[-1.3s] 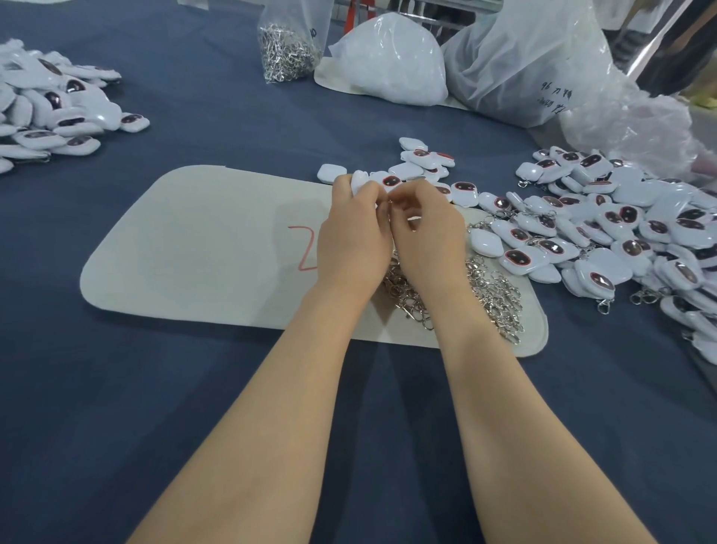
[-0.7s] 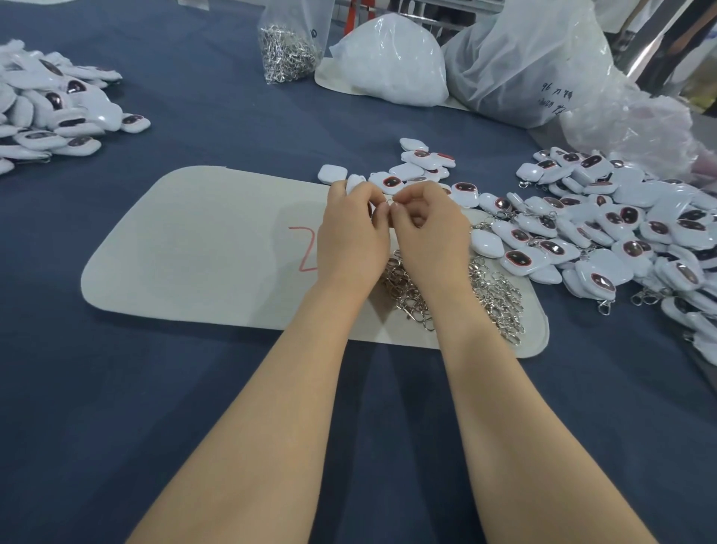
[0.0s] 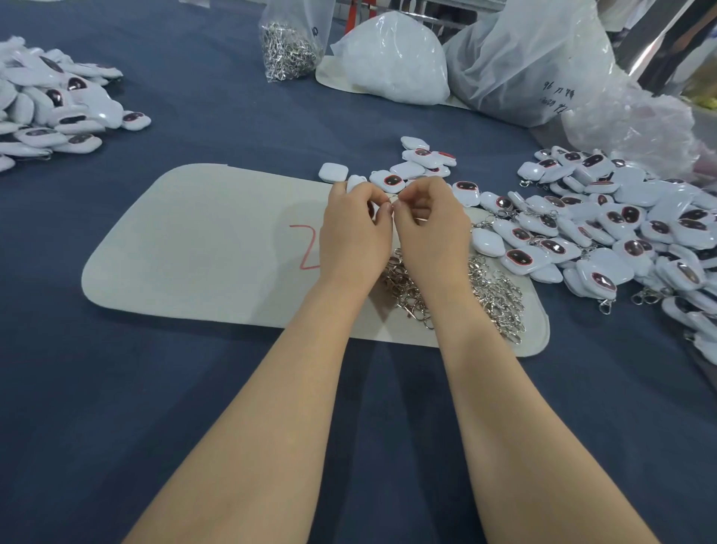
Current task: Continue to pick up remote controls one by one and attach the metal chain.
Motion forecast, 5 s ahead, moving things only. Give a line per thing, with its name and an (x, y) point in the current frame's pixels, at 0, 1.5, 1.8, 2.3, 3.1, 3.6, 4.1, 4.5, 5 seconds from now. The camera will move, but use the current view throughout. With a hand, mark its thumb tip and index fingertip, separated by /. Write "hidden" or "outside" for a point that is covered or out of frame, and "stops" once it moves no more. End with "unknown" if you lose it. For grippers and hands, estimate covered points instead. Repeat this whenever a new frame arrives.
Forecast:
white remote control with dark red button: (361, 188) (378, 206) (381, 209) (381, 209) (380, 209) (381, 207) (373, 202) (378, 189) (360, 203)
metal chain with clasp: (393, 202) (408, 215) (407, 221) (404, 212) (395, 214) (397, 214) (403, 212) (393, 219) (403, 212)
left hand: (384, 201)/(389, 204) (392, 201)/(370, 178) (398, 206)/(393, 191) (393, 204)/(386, 187) (376, 204)/(377, 202) (378, 202)/(372, 209) (371, 195)/(372, 188) (383, 185)/(390, 164) (356, 192)/(361, 172)
right hand: (401, 203)/(399, 194) (419, 207)/(416, 203) (421, 209)/(415, 205) (417, 212)/(409, 210) (405, 202)/(399, 193) (406, 194)/(406, 190) (406, 191)/(404, 202) (399, 208)/(394, 218) (409, 194)/(407, 197)

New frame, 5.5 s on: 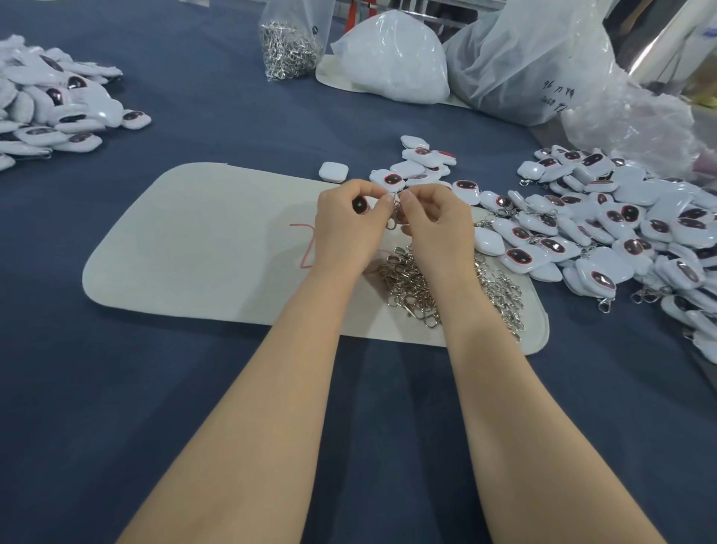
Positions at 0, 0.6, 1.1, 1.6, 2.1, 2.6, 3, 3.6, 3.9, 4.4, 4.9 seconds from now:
white remote control with dark red button: (365, 204) (370, 205) (371, 206) (372, 205) (372, 205) (370, 203) (364, 188) (363, 203) (365, 194) (370, 202) (364, 201)
left hand: (388, 197)/(391, 200) (382, 201)/(392, 205) (384, 206)/(392, 207) (382, 203)/(389, 204) (382, 202)/(389, 204) (376, 204)/(386, 204) (375, 197)/(380, 202) (372, 201)/(377, 180) (375, 193)/(380, 191) (379, 195)/(361, 193) (372, 193)/(352, 191)
right hand: (403, 195)/(399, 196) (399, 206)/(398, 198) (403, 205)/(404, 199) (399, 203)/(403, 198) (400, 202)/(404, 195) (396, 208)/(397, 200) (400, 205)/(396, 199) (409, 208)/(407, 204) (409, 208)/(407, 204) (410, 209)/(408, 204) (407, 212)/(399, 212)

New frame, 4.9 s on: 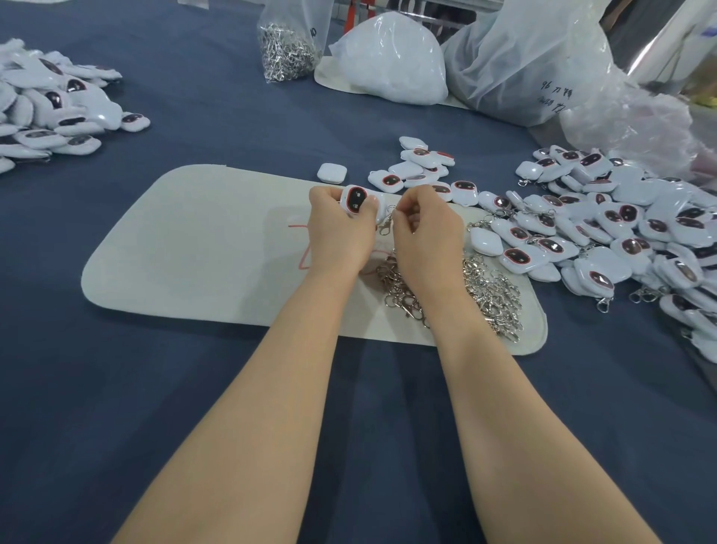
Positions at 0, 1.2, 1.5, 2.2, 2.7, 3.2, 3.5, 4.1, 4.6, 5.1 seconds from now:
white remote control with dark red button: (362, 202) (376, 197) (377, 199) (379, 180) (376, 195) (365, 190) (378, 182) (374, 194) (376, 197) (376, 179)
metal chain with clasp: (387, 221) (396, 208) (395, 210) (395, 207) (397, 189) (397, 202) (396, 199) (393, 193) (399, 205) (391, 218)
left hand: (370, 194)/(350, 192) (369, 190)/(376, 198) (371, 190)/(367, 196) (384, 172)/(378, 163) (368, 189)/(375, 194) (367, 181)/(360, 175) (386, 174)/(381, 165) (366, 189)/(375, 194) (367, 187)/(372, 188) (381, 175)/(381, 160)
right hand: (405, 213)/(397, 212) (404, 191)/(399, 187) (410, 188)/(401, 187) (410, 198)/(402, 205) (400, 188)/(398, 185) (408, 202)/(402, 207) (408, 201)/(401, 205) (399, 191)/(393, 184) (412, 189)/(404, 193) (408, 201)/(401, 206)

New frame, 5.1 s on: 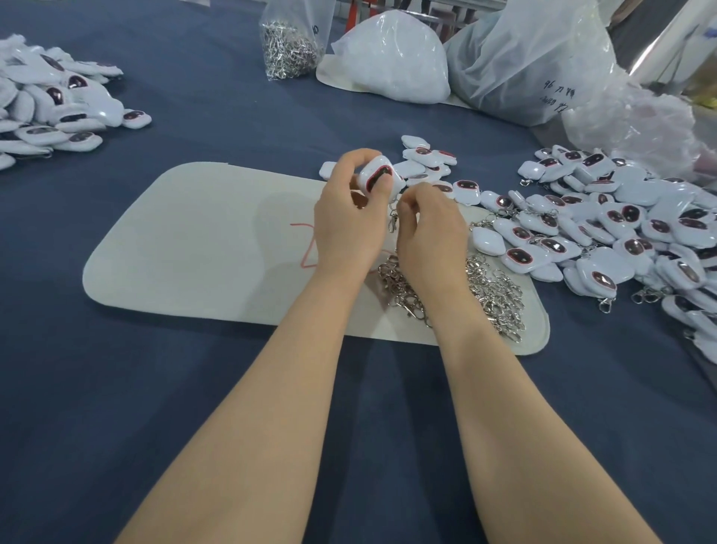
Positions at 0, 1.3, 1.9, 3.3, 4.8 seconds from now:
white remote control with dark red button: (379, 177) (366, 180) (537, 206) (547, 235) (547, 235)
metal chain with clasp: (393, 216) (392, 212) (499, 183) hidden hidden
white remote control with dark red button: (385, 200) (385, 200) (373, 204) hidden (371, 204)
metal chain with clasp: hidden hidden hidden (387, 227) (416, 209)
left hand: (384, 173)/(384, 158) (367, 173)/(367, 164) (374, 223)/(376, 201) (385, 235)/(374, 214) (372, 203)/(380, 186)
right hand: (410, 200)/(403, 205) (399, 204)/(394, 204) (500, 189)/(484, 190) (351, 226)/(349, 212) (421, 193)/(418, 194)

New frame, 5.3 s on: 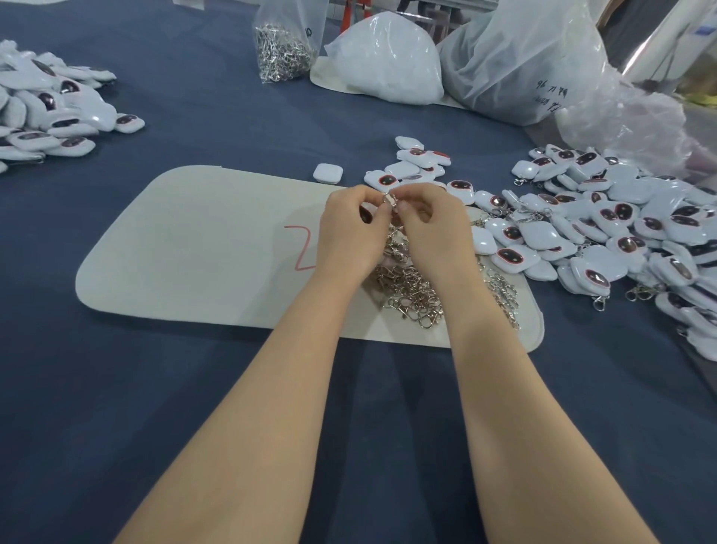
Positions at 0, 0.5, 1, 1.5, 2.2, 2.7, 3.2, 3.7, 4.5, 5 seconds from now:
white remote control with dark red button: (367, 211) (367, 204) (368, 210) (359, 199) (363, 199) (361, 198) (363, 193) (361, 196) (363, 201) (367, 208)
metal chain with clasp: (392, 203) (407, 207) (396, 213) (389, 213) (392, 209) (391, 209) (394, 217) (390, 212) stops
left hand: (387, 201)/(392, 204) (401, 211)/(393, 211) (382, 207)/(382, 209) (374, 205)/(378, 209) (379, 201)/(382, 208) stops
right hand: (403, 205)/(389, 192) (412, 195)/(421, 189) (410, 201)/(410, 191) (398, 202)/(386, 196) (400, 210)/(397, 201) (399, 211)/(395, 201) (402, 210)/(400, 203) (398, 211)/(397, 202) (404, 202)/(393, 190) (401, 208)/(388, 198)

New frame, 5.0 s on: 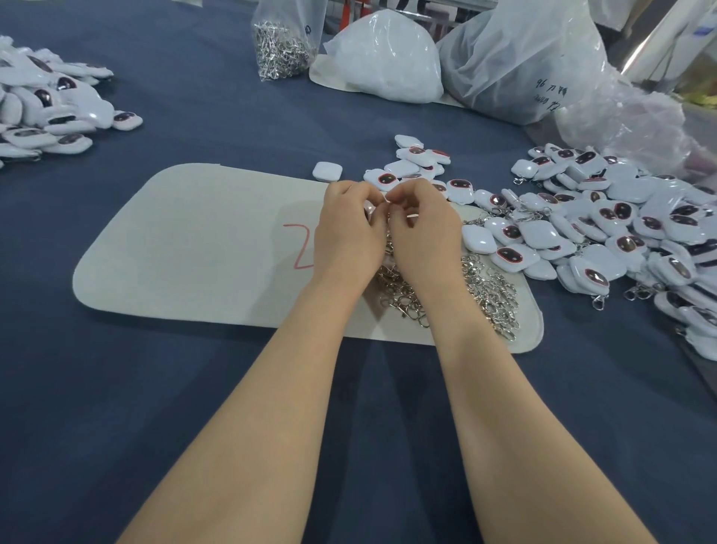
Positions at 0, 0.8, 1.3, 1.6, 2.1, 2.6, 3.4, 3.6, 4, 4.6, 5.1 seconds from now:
white remote control with dark red button: (366, 206) (365, 206) (358, 192) (359, 190) (358, 191) (375, 204) (374, 207) stops
metal chain with clasp: (389, 207) (391, 203) (387, 203) (387, 203) (383, 208) (397, 221) (401, 218) (399, 220) (397, 219) (395, 222) (391, 223)
left hand: (380, 201)/(385, 203) (375, 202)/(382, 204) (374, 201)/(380, 207) (376, 202)/(382, 206) (367, 204)/(377, 210) (385, 194)/(378, 180) (388, 202)/(385, 186) (387, 202)/(384, 186) (382, 204)/(380, 192) stops
right hand: (400, 207)/(387, 196) (404, 199)/(397, 189) (393, 207)/(393, 197) (395, 206)/(394, 196) (387, 212)/(386, 206) (409, 214)/(406, 208) (413, 208)/(408, 204) (411, 209)/(407, 204) (412, 210)/(407, 205) (410, 211)/(404, 207) (407, 215)/(399, 212)

